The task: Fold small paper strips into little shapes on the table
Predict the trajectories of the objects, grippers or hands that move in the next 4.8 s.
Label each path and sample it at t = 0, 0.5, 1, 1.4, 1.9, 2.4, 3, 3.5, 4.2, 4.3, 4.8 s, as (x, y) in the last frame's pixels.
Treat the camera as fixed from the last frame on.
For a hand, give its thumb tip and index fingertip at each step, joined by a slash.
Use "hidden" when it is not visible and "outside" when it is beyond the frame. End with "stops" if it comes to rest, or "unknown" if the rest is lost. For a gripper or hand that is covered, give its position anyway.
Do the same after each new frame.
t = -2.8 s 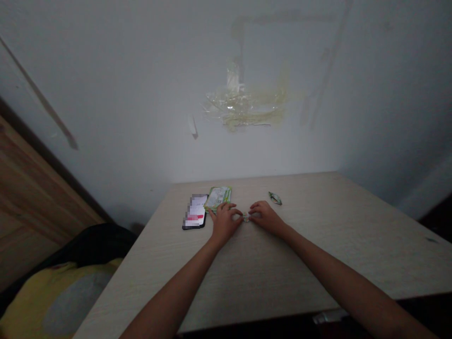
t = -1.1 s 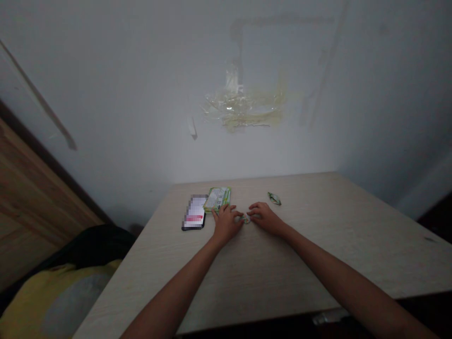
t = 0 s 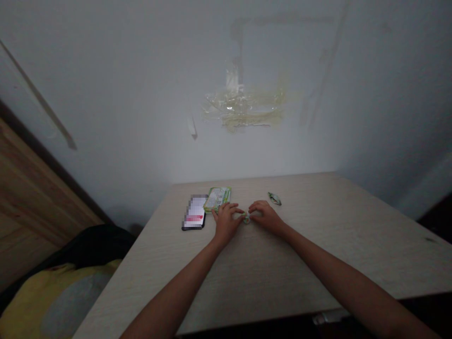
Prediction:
left hand: (243, 216)/(243, 213) (243, 214)/(243, 212) (243, 214)/(243, 213) (241, 213)/(242, 212) (237, 212)/(238, 211) (233, 210)/(234, 211) (232, 209)/(233, 209) (243, 219)/(239, 217) stops
right hand: (251, 216)/(249, 214) (249, 215)/(249, 214) (248, 214)/(249, 213) (250, 212)/(250, 211) (253, 209)/(253, 210) (255, 207)/(254, 208) (257, 206)/(256, 208) (257, 209)/(256, 210) (258, 208)/(258, 210) (258, 209)/(258, 209) (251, 216)/(250, 214)

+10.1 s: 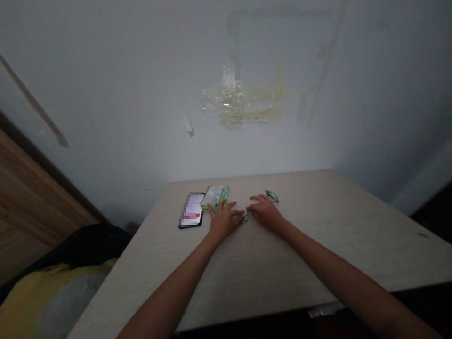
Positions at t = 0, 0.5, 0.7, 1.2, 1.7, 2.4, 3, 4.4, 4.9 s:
right hand: (253, 211)/(247, 210) (252, 211)/(246, 210) (250, 209)/(245, 209) (251, 209)/(246, 209) (250, 210)/(246, 210) (251, 214)/(248, 216) (251, 213)/(248, 214) (249, 219)/(247, 223) (254, 210)/(250, 213)

